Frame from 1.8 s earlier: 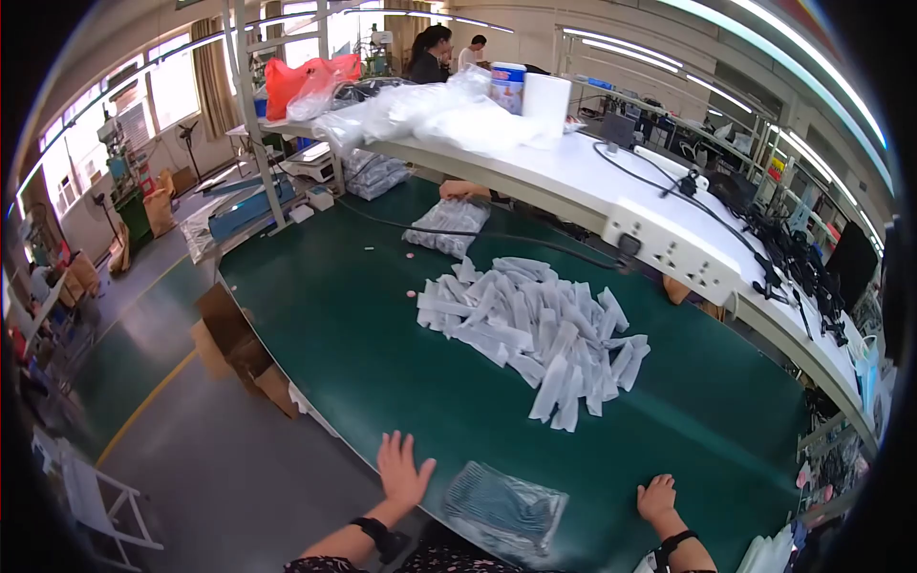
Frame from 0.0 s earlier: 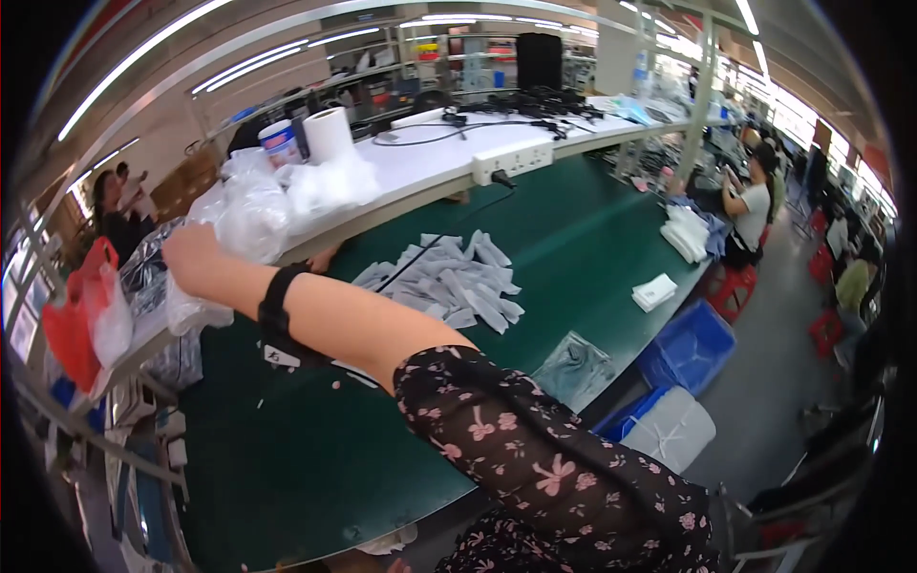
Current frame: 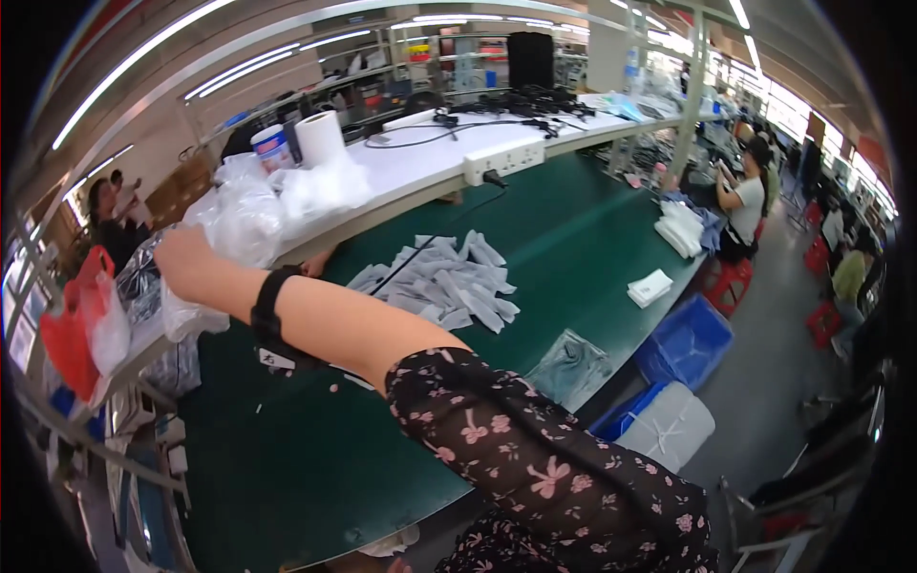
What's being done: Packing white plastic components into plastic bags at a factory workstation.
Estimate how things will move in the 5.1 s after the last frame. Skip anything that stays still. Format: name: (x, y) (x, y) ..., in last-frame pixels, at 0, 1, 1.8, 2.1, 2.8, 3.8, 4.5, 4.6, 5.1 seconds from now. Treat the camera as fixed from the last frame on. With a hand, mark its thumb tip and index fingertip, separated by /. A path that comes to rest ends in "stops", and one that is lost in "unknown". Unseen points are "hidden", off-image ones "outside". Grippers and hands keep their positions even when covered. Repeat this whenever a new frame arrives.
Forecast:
large clear plastic bag: hidden (335, 464) (412, 478) (435, 444) (456, 445) (402, 467) (399, 465) (407, 465) (416, 465)
left hand: (412, 567)/(401, 555) (358, 524)/(346, 503) (364, 486)/(374, 481) (339, 461)/(353, 465) (383, 451)/(386, 445) (330, 480)/(342, 473) (323, 473)/(334, 467) (325, 472)/(337, 467) (336, 483)/(343, 489)
right hand: (175, 265)/(174, 260) (397, 527)/(385, 517) (440, 425)/(428, 443) (489, 390)/(480, 402) (506, 400)/(502, 407) (459, 433)/(461, 438) (455, 417)/(451, 419) (457, 418)/(455, 420) (465, 412)/(465, 413)

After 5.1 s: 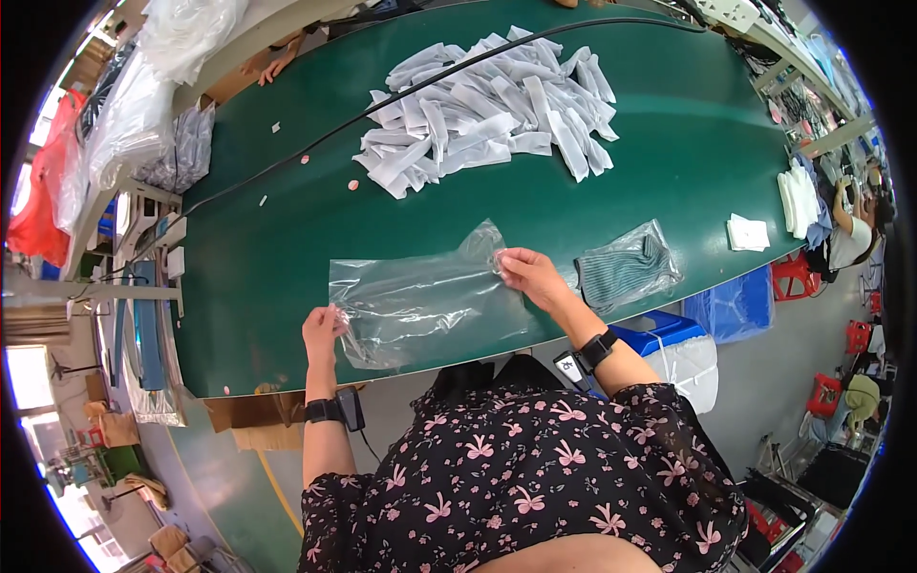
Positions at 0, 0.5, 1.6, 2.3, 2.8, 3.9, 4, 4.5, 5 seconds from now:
large clear plastic bag: (423, 305) (433, 303) (411, 288) (397, 260) (449, 273) (403, 290) (394, 294) (407, 258) (419, 245)
striped cloth in clear packet: (626, 268) (626, 268) (626, 268) (626, 268) (623, 264) (692, 227) stops
blue plastic stool: (656, 331) (656, 331) (656, 331) (656, 331) (656, 331) (606, 373) (596, 380) (599, 367) (574, 360)
left hand: (330, 304)/(337, 311) (347, 310)/(350, 317) (360, 299)/(354, 304) (352, 268)/(347, 269) (461, 311)/(457, 299) (412, 338)/(407, 325) (405, 341)/(398, 326) (430, 303)/(421, 280) (455, 288)/(449, 261)
right hand: (501, 263)/(500, 263) (509, 265)/(506, 260) (415, 269)/(418, 270) (549, 248)/(559, 230) (653, 251)/(668, 252) (596, 376)/(604, 371) (575, 383)/(583, 378) (603, 366)/(603, 367) (477, 266)/(449, 228)

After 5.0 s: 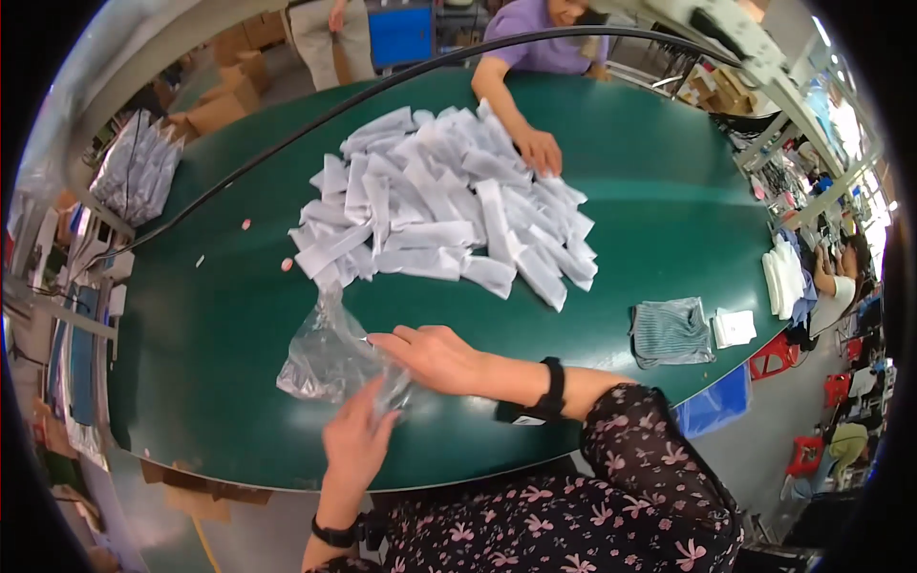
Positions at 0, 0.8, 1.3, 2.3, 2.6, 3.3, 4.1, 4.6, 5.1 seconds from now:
large clear plastic bag: (337, 361) (421, 379) (319, 374) (332, 390) stops
blue plastic stool: (527, 483) (472, 476) stops
bunch of white wrapped components: hidden hidden hidden (493, 354) (488, 360) (500, 401) (486, 415) (486, 418) (484, 430)
white wrapped component: hidden hidden hidden (532, 355) (532, 355) (520, 328) (488, 396) hidden hidden
white wrapped component: hidden hidden hidden hidden hidden (503, 282) (503, 282) (494, 306) (476, 412)
left hand: (379, 414)/(371, 383) (409, 447)/(439, 415) (302, 429)/(297, 407) (477, 417)/(465, 385) (488, 395)/(468, 358) (479, 424)/(480, 399) (462, 435)/(471, 409) (459, 447)/(466, 415) (456, 442)/(467, 417)
right hand: (407, 389)/(375, 342) (419, 396)/(396, 363) (511, 287)/(515, 256) (502, 296)/(496, 279) (488, 311)/(488, 304) (517, 348)/(538, 321) (520, 375)/(500, 367) (515, 290)/(514, 282) (496, 403)/(496, 395)

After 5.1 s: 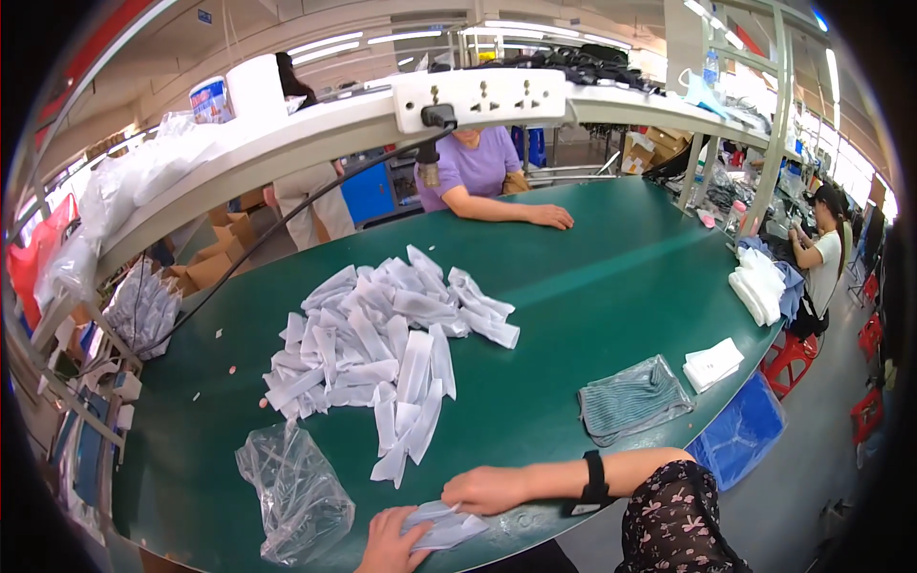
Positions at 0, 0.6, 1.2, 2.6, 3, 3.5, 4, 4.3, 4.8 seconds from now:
large clear plastic bag: (295, 493) (295, 493) (295, 493) (295, 493) (318, 486) (311, 486) (316, 499) (305, 490) (271, 501)
bunch of white wrapped components: (444, 529) (448, 518) (447, 513) (419, 504) (398, 526) (333, 471) (290, 482) (281, 466) (260, 470)
white wrapped component: (424, 421) (426, 438) (434, 496) hidden hidden hidden hidden hidden hidden
left hand: (419, 541)/(422, 516) (431, 550)/(430, 511) (438, 548)/(428, 510) (295, 530)/(248, 511) (309, 522)/(294, 501) (381, 535)/(379, 512) (357, 535)/(351, 515) (317, 543)/(301, 524) (297, 560)/(276, 546)
right hand: (456, 504)/(455, 496) (453, 418)/(447, 403) (431, 437)/(416, 426) (454, 519)/(412, 467) (437, 533)/(391, 484) (337, 501)/(336, 458) (308, 489)/(286, 455) (305, 484)/(283, 453) (360, 496)/(345, 486)

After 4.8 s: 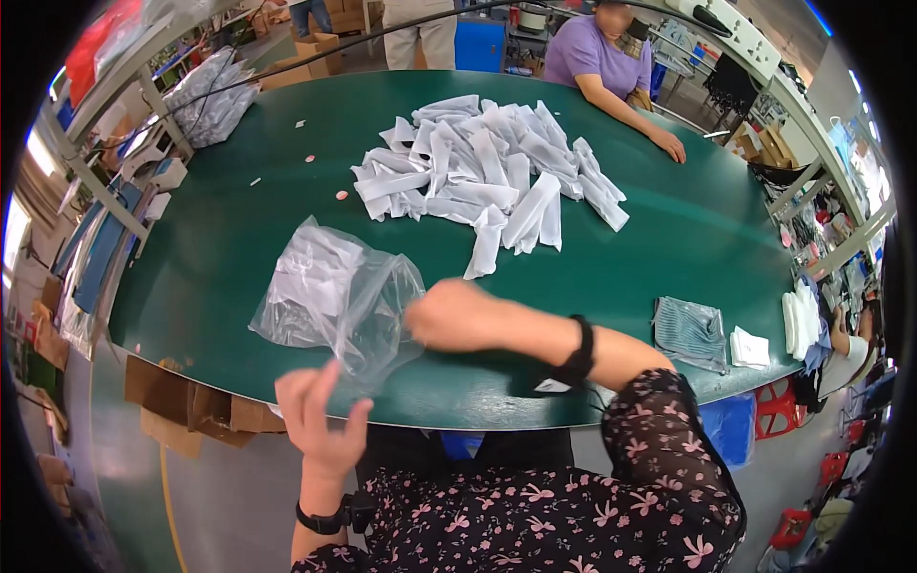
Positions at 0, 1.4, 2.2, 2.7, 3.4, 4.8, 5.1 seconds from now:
bunch of white wrapped components: hidden (504, 356) (509, 370) (514, 373) (519, 372) (506, 369) (518, 367)
white wrapped component: (530, 209) (530, 209) (518, 283) (550, 343) hidden hidden hidden
white wrapped component: hidden (546, 222) (546, 222) (546, 224) (497, 269) (511, 338) hidden
white wrapped component: hidden (562, 212) (562, 212) (562, 201) (554, 250) (554, 250) (556, 258)
left hand: (353, 379)/(339, 356) (476, 371)/(482, 349) (486, 384)/(494, 348) (485, 393)/(499, 353) (490, 399)/(502, 353) (486, 392)/(496, 344) (496, 398)/(504, 332)
right hand: (427, 322)/(412, 307) (517, 331)/(503, 308) (527, 300)/(524, 285) (535, 229)/(552, 226) (530, 261)/(525, 246) (538, 331)/(526, 319) (565, 246)/(553, 227)

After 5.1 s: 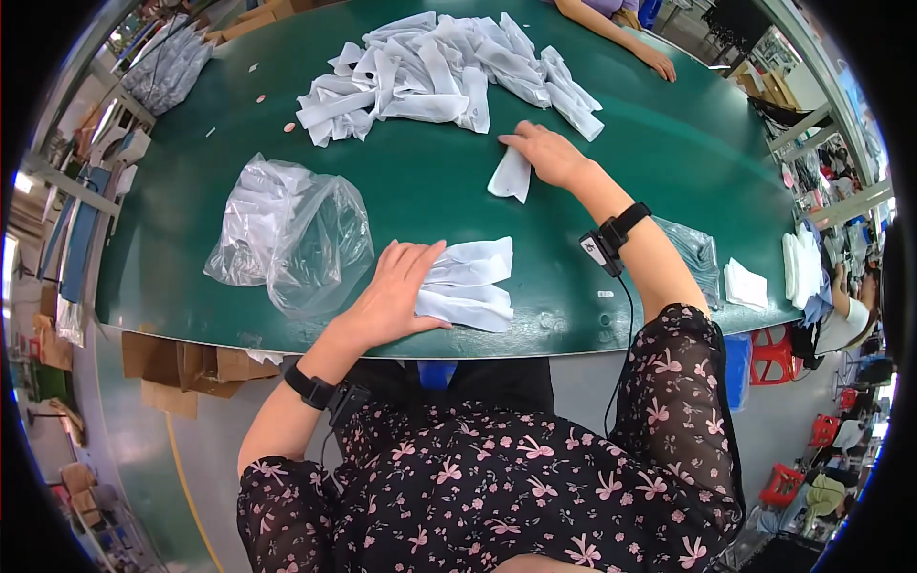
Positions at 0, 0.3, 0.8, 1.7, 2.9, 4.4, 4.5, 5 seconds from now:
large clear plastic bag: (289, 236) (289, 236) (289, 236) (273, 234) (277, 223) (267, 242) stops
bunch of white wrapped components: (466, 288) (461, 286) (462, 277) (346, 272) (261, 224) (254, 225) stops
white wrapped component: (512, 170) (462, 189) hidden hidden hidden hidden hidden hidden
left hand: (445, 324)/(445, 250) (443, 320)/(445, 250) (452, 316)/(445, 240) (285, 284)/(277, 277) (297, 303)/(298, 308) (410, 315)/(408, 286) (412, 312)/(408, 280) (419, 275)/(408, 233)
right hand: (521, 157)/(506, 138) (490, 218)/(498, 193) (477, 284)/(460, 219) (390, 299)/(358, 239) (261, 292)/(244, 260) (408, 183)/(426, 152) (411, 191)/(427, 166) (434, 201)/(437, 192)

